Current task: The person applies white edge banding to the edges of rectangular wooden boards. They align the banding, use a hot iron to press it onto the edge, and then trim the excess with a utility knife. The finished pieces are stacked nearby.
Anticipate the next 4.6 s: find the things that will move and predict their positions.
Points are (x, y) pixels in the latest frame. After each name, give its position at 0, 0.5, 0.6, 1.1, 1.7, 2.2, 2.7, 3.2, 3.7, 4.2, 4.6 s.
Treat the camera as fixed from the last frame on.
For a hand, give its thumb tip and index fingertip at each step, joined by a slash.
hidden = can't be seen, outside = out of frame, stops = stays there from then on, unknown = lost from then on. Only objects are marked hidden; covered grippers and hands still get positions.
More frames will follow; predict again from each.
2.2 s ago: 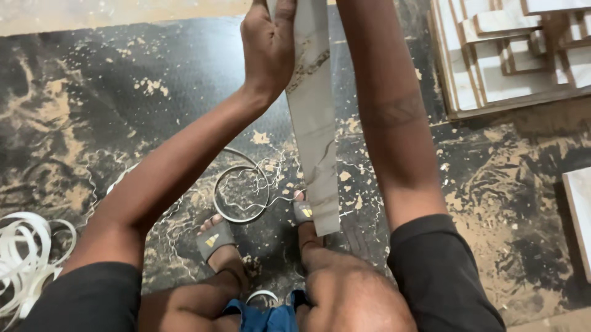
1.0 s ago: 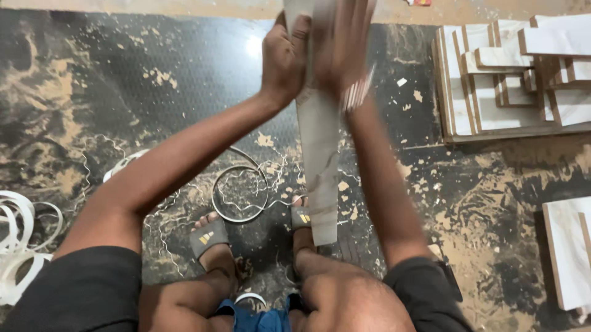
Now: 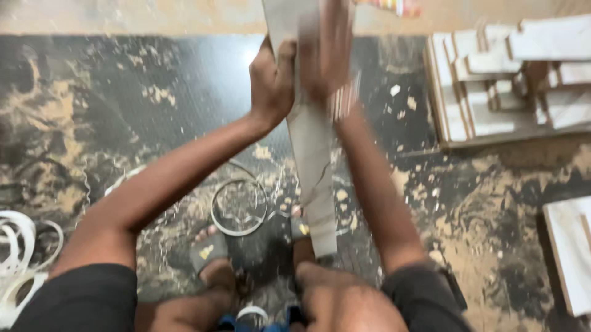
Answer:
long marble-patterned board with brown veins: (310, 129) (279, 114) (278, 108) (207, 140) (207, 136) (187, 132) (171, 147) (172, 144) (169, 153) (171, 153) (190, 152)
small blue sandpaper square: hidden hidden hidden hidden hidden hidden hidden hidden hidden (337, 203) (352, 213)
left hand: (288, 41)/(287, 30) outside/(258, 19) outside (354, 139)/(302, 129) (322, 166)/(281, 147) (310, 157)/(266, 144) (300, 159)/(257, 148) (284, 146)/(246, 137) (287, 159)/(250, 149) (282, 147)/(240, 140) (294, 153)/(252, 145)
right hand: (307, 77)/(329, 30) (345, 200)/(357, 182) (359, 199)/(372, 180) (395, 184)/(450, 130) (380, 162)/(412, 123) (368, 156)/(398, 114) (355, 147)/(385, 106) (331, 145)/(357, 108) (333, 145)/(360, 111) (323, 196)/(348, 179) (345, 158)/(347, 157)

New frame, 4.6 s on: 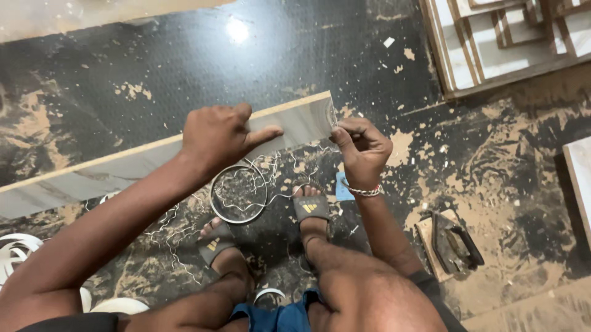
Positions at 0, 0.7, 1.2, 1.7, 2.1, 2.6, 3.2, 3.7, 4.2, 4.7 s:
long marble-patterned board with brown veins: (157, 159) (241, 109) (556, 318) outside (571, 301) (571, 301) (571, 301) hidden hidden hidden
long white marble-patterned board: hidden hidden hidden hidden hidden hidden (497, 56) (276, 82) (228, 94) outside
white edge banding strip: (235, 163) (235, 163) (235, 163) (235, 163) (235, 163) (235, 163) (235, 163) (235, 163) (235, 163) (209, 153)
left hand: (279, 136)/(234, 133) (335, 203)/(308, 179) (330, 235)/(351, 216) (293, 219)/(312, 196) (286, 227)/(291, 210) (339, 268)/(334, 269) (277, 168)/(272, 173) (230, 115)/(242, 93) (231, 102)/(223, 96) (222, 78)/(208, 66)
right hand: (337, 133)/(339, 131) (319, 221)/(344, 188) (443, 312)/(455, 322) outside (519, 172)/(531, 169) unknown

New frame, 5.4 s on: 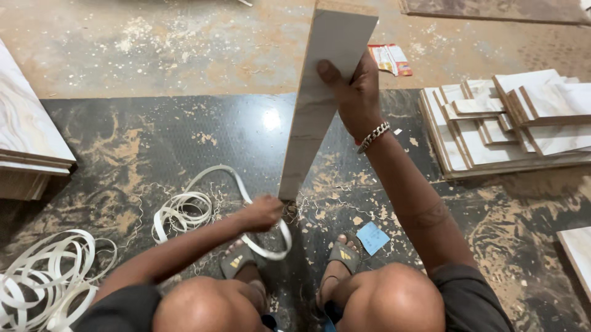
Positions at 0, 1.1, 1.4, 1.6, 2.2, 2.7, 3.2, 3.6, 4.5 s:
long white marble-patterned board: (316, 106) (306, 119) (306, 119) (306, 119) (306, 119) (306, 121) (304, 125) (302, 127) (309, 127)
white edge banding strip: (226, 170) (319, 11) (142, 15) (122, 35) (278, 35) (279, 50) (292, 61) (302, 60) (222, 176)
left hand: (276, 215)/(277, 213) outside (122, 16)/(127, 12) (110, 29)/(113, 29) (298, 28)/(290, 31) (310, 51)/(297, 47) (301, 70)/(289, 58) (309, 67)/(306, 54) (305, 70)/(299, 65)
right hand: (321, 65)/(328, 51) (337, 88)/(377, 5) (432, 16)/outside (442, 1)/outside (359, 25)/(359, 6) (361, 48)/(364, 37) (357, 61)/(359, 52) (355, 61)/(352, 52) (333, 67)/(338, 56)

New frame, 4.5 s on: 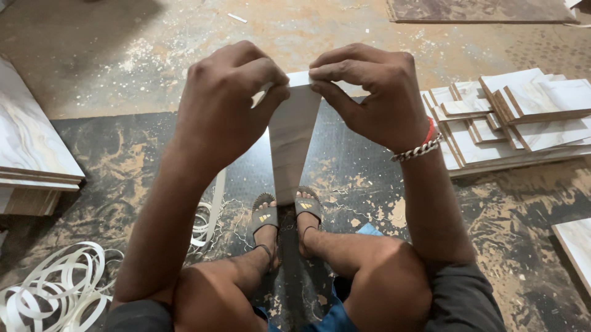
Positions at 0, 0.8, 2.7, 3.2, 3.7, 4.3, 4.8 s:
long white marble-patterned board: (294, 136) (271, 118) (310, 123) (306, 126) (295, 133) (301, 137) (307, 142)
white edge banding strip: (220, 184) (225, 193) (140, 214) (155, 205) (150, 210) (133, 222) (139, 223)
metal iron with black handle: hidden (454, 307) hidden hidden hidden (355, 59) (363, 67)
left hand: (287, 87)/(281, 83) (315, 217)/(313, 215) (322, 71)/(302, 71) (314, 76)/(310, 70) (308, 75)/(305, 70) (308, 82)/(283, 66) (319, 86)/(288, 62)
right hand: (310, 84)/(314, 74) (466, 293)/(474, 295) unknown

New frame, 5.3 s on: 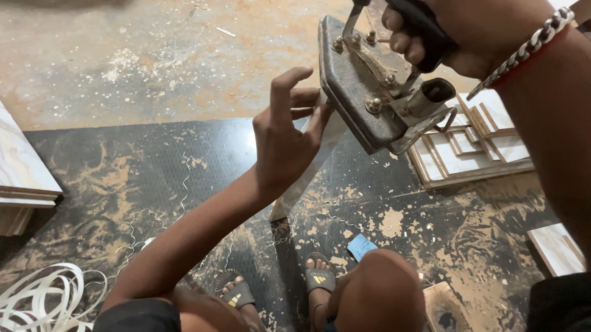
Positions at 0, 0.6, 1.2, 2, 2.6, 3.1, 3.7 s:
long white marble-patterned board: (316, 159) (360, 151) (477, 194) (347, 145) (290, 132) (297, 130) (297, 137)
white edge banding strip: (148, 243) (374, 102) (476, 190) (295, 193) (250, 179) (233, 184) (228, 197)
metal iron with black handle: (377, 85) (477, 172) (452, 294) hidden hidden hidden hidden
left hand: (331, 99)/(307, 69) (355, 122)/(353, 109) (454, 195)/(462, 191) (344, 111)/(342, 104) (287, 79)/(282, 66) (299, 70)/(290, 69) (298, 85)/(294, 72)
right hand: outside/(389, 6) (469, 144)/(464, 139) (445, 266)/(451, 279) (407, 111)/(411, 65) (324, 65)/(323, 54) (331, 72)/(335, 62) (332, 82)/(333, 68)

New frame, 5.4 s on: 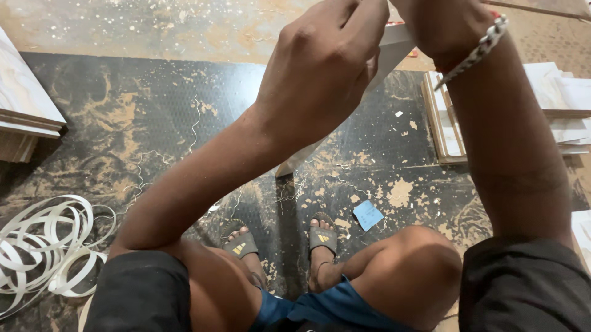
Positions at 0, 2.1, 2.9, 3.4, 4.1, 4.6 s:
long white marble-patterned board: (380, 66) (383, 82) (397, 89) (396, 88) (388, 90) (346, 123)
white edge banding strip: (215, 207) (200, 172) (205, 167) (203, 170) (201, 166) (235, 202)
left hand: (370, 44)/(371, 24) (389, 92)/(360, 69) (403, 101)/(378, 80) (396, 102)/(373, 74) (393, 102)/(376, 57) (380, 106)/(355, 79)

